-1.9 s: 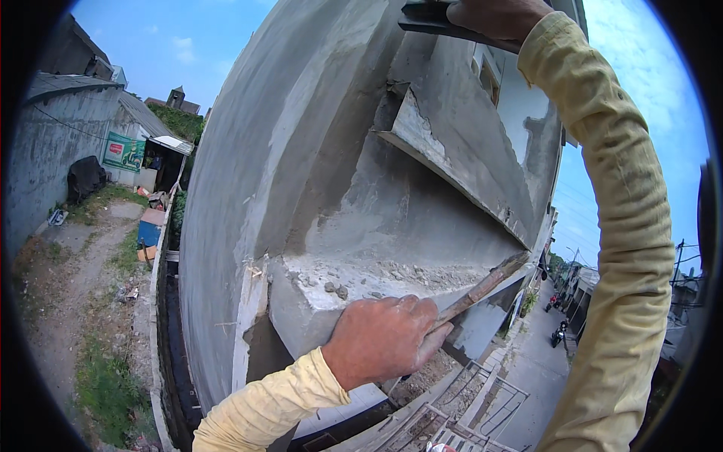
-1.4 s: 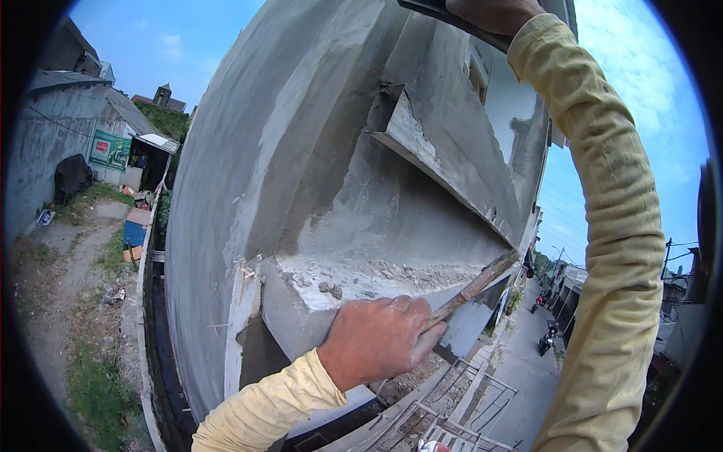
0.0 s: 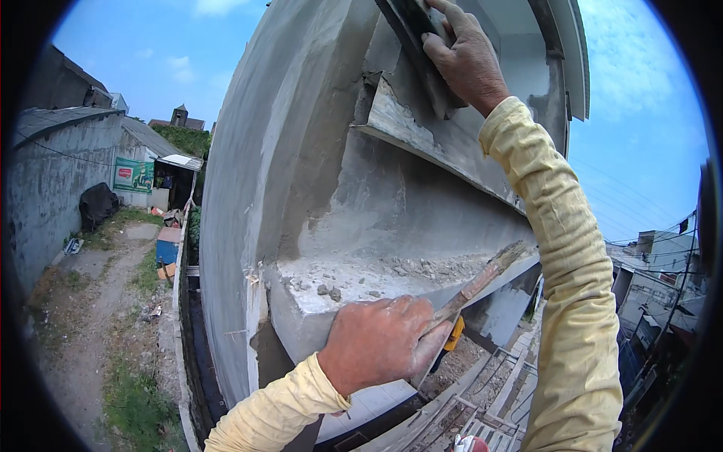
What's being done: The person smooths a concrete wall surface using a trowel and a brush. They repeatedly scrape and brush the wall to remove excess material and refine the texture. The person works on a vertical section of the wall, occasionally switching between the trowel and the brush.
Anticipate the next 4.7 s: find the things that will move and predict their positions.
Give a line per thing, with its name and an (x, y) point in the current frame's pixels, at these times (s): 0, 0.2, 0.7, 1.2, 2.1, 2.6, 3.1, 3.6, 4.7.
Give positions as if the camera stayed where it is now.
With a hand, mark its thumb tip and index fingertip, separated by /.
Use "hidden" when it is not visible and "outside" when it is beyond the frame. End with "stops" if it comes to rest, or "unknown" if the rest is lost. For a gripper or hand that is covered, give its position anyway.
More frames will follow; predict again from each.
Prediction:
dark rectangular plastering trowel: hidden (422, 136) (425, 123) (460, 368) (430, 399) (342, 47) (377, 15) (371, 21) (356, 1)
worn wooden paintbrush: (474, 287) (458, 282) (425, 258) (457, 320) (459, 343) (461, 249) (448, 251) stops
left hand: (440, 329)/(408, 329) (433, 327)/(399, 328) (418, 312)/(385, 317) (447, 359)/(428, 328) (413, 417)/(415, 394) outside outside (375, 5)/outside outside

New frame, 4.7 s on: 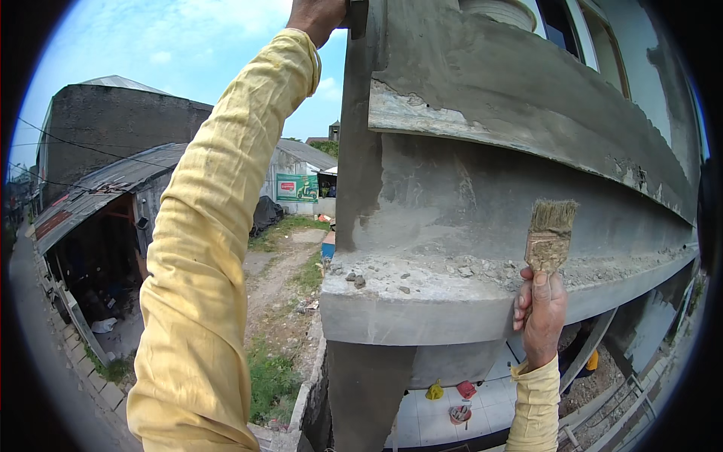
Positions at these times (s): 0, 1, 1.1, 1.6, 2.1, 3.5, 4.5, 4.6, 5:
dark rectangular plastering trowel: (357, 11) (369, 12) (363, 6) (382, 17) (359, 3) outside (431, 152) (394, 112) (391, 119)
left hand: outside outside outside outside outside outside (402, 180)/(431, 151) (382, 164)/(408, 129) (386, 176)/(404, 138)

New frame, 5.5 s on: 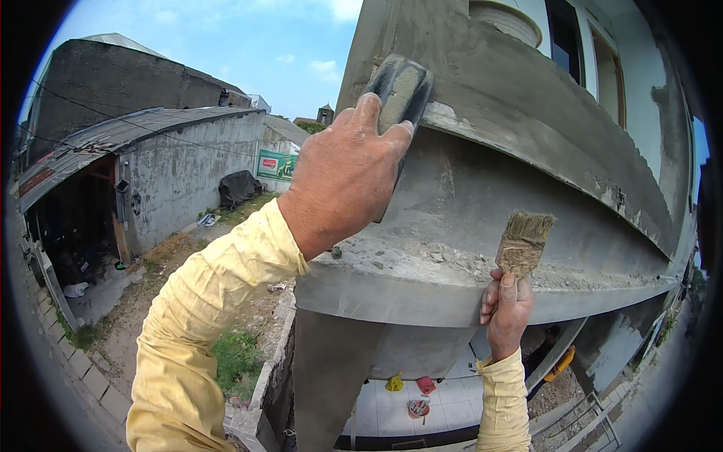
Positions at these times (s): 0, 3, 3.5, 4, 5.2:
dark rectangular plastering trowel: (395, 119) hidden hidden (384, 42) (376, 104)
worn wooden paintbrush: (519, 255) (523, 263) (524, 263) (517, 264) (505, 263)

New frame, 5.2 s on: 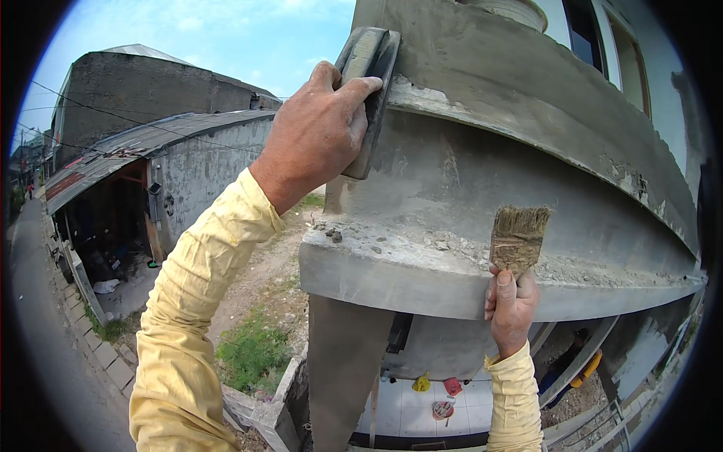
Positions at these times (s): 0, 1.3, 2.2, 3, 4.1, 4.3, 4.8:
dark rectangular plastering trowel: (368, 96) (381, 11) (511, 71) (624, 134) (645, 150) (650, 163) (653, 159)
worn wooden paintbrush: (514, 253) (522, 258) (488, 251) (589, 410) outside outside hidden
left hand: (361, 118)/(381, 91) outside (486, 85)/(509, 77) (606, 142)/(613, 140) (634, 146)/(640, 153) (640, 153)/(644, 160) (642, 149)/(645, 155)
right hand: (506, 272)/(493, 271) (510, 275)/(500, 274) (482, 276)/(480, 274) (580, 424)/(578, 424) outside outside outside

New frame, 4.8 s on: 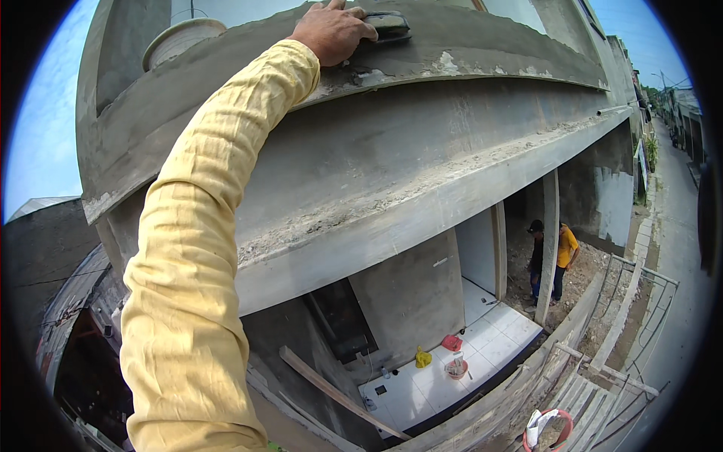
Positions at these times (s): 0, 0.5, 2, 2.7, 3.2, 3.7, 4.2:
dark rectangular plastering trowel: (373, 29) (249, 38) (290, 12) (270, 51) (305, 42) (319, 35) (233, 218)
worn wooden paintbrush: hidden hidden hidden hidden hidden (542, 426) outside
left hand: (339, 36)/(362, 36) (232, 56)/(254, 45) (268, 33)/(291, 22) (248, 72)/(269, 64) (267, 61)/(292, 55) (290, 51)/(308, 43) (203, 254)/(222, 232)
right hand: (539, 423)/(539, 428) (538, 417)/(538, 422) (539, 416)/(540, 421) (540, 418)/(541, 423) (542, 418)/(543, 424) (533, 433)/(533, 438) outside

